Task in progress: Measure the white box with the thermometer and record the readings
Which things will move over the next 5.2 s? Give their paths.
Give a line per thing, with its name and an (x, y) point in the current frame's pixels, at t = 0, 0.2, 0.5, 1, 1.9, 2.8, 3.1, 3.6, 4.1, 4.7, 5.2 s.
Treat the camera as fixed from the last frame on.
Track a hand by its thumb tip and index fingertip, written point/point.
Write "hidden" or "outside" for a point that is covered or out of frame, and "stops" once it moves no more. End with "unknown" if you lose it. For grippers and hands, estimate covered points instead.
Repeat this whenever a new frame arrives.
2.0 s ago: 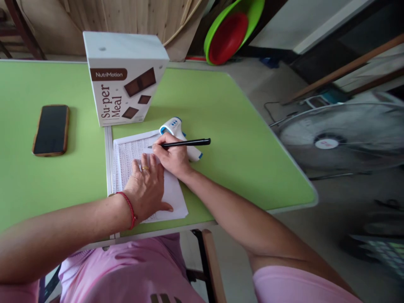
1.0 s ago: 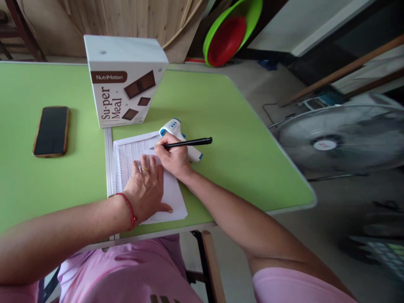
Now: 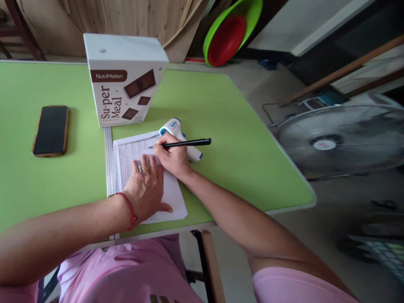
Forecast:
white and blue infrared thermometer: (179, 136) (179, 136) (179, 136) (179, 136) (179, 136) (174, 131) (160, 138) (157, 139) (157, 139) (157, 141) (181, 131)
black pen: (180, 144) (180, 144) (180, 144) (186, 145) (171, 179) stops
white Super Meal box: (125, 86) (125, 86) (125, 86) (125, 86) (124, 86) (134, 85) (138, 86) (141, 88) (140, 89) (140, 88) (125, 85)
left hand: (170, 208)/(160, 163) (170, 208)/(159, 162) (171, 208)/(160, 163) (171, 209)/(160, 164) (111, 123)/(94, 114) (123, 116)/(116, 112) (127, 117)/(120, 116) (127, 119)/(121, 121) (127, 119)/(121, 121) (130, 123)/(122, 117) (116, 116)/(105, 102)
right hand: (156, 145)/(158, 149) (156, 144)/(158, 149) (156, 144)/(158, 149) (159, 141)/(158, 144) (174, 139)/(183, 123) (166, 137)/(159, 131) (152, 140)/(149, 137) (148, 141)/(147, 143) (147, 141)/(146, 143) (146, 146)/(144, 141) (165, 138)/(173, 138)

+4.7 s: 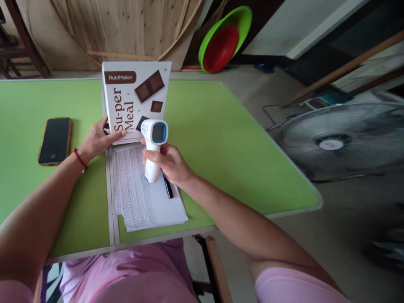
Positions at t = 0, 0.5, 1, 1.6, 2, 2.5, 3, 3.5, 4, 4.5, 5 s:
white and blue infrared thermometer: (153, 148) (174, 138) (181, 132) (176, 142) stops
black pen: (167, 183) (167, 183) (167, 183) (167, 183) (165, 174) (165, 158) (179, 147) (172, 152) stops
white Super Meal box: (136, 101) (123, 98) stops
left hand: (129, 132)/(122, 126) (116, 125)/(105, 113) (103, 115)/(91, 99) (170, 225)/(158, 180) (168, 220)/(154, 173) stops
right hand: (144, 152)/(143, 148) (161, 144)/(169, 144) (166, 138)/(174, 140) (167, 149)/(177, 147) (160, 158)/(159, 154) (160, 149)/(158, 135) (155, 150)/(156, 151) (151, 153)/(152, 156) stops

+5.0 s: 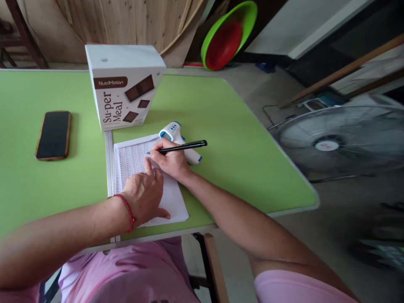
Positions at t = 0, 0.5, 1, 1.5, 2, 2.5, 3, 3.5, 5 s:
black pen: (177, 148) (178, 148) (178, 147) (179, 147) (180, 146) (181, 146) (179, 147) (179, 147) (164, 166)
left hand: (169, 218)/(155, 169) (169, 218)/(154, 169) (169, 219)/(155, 168) (169, 219)/(155, 169) (169, 217)/(155, 168) (169, 217)/(155, 168) (169, 218)/(156, 167) (169, 218)/(155, 168) (117, 124)/(102, 100)
right hand: (152, 151)/(155, 154) (154, 150)/(156, 154) (154, 150)/(156, 154) (154, 149)/(156, 153) (155, 149)/(158, 152) (156, 149)/(158, 152) (154, 149)/(157, 153) (155, 149)/(157, 153) (171, 147)/(180, 146)

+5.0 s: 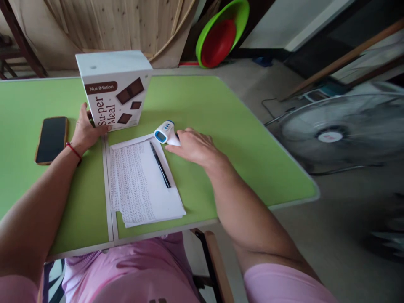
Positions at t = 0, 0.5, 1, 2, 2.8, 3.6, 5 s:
white and blue infrared thermometer: (172, 139) (174, 128) (151, 145) (146, 147) (178, 130) (172, 140) (172, 142)
black pen: (160, 165) (160, 165) (160, 165) (160, 165) (160, 165) (160, 165) (186, 141)
white Super Meal box: (116, 95) (122, 91) (131, 102) (131, 101) (131, 103) (110, 95) (116, 97)
left hand: (112, 128)/(97, 105) (115, 121)/(111, 122) (122, 128)/(114, 127) (123, 128)/(116, 125) (120, 127)/(112, 121) (99, 116)/(77, 98) (168, 216)/(151, 171)
right hand: (167, 147)/(176, 146) (167, 134)/(164, 135) (145, 144)/(141, 147) (139, 148)/(140, 154) (164, 137)/(171, 136) (166, 146)/(173, 148) (160, 139)/(151, 140)

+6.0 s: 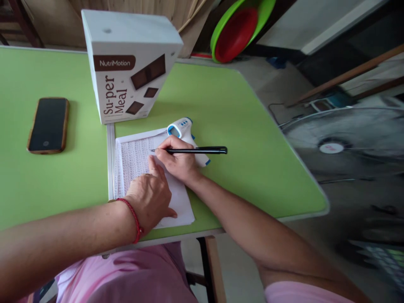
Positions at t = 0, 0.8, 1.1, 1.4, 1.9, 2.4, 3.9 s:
black pen: (189, 151) (190, 151) (190, 150) (192, 150) (191, 150) (194, 147) (206, 153)
right hand: (159, 149)/(162, 154) (160, 148)/(163, 153) (160, 149)/(163, 154) (161, 148)/(164, 154) (160, 148)/(165, 154) (163, 146)/(166, 152) (169, 139)/(168, 140)

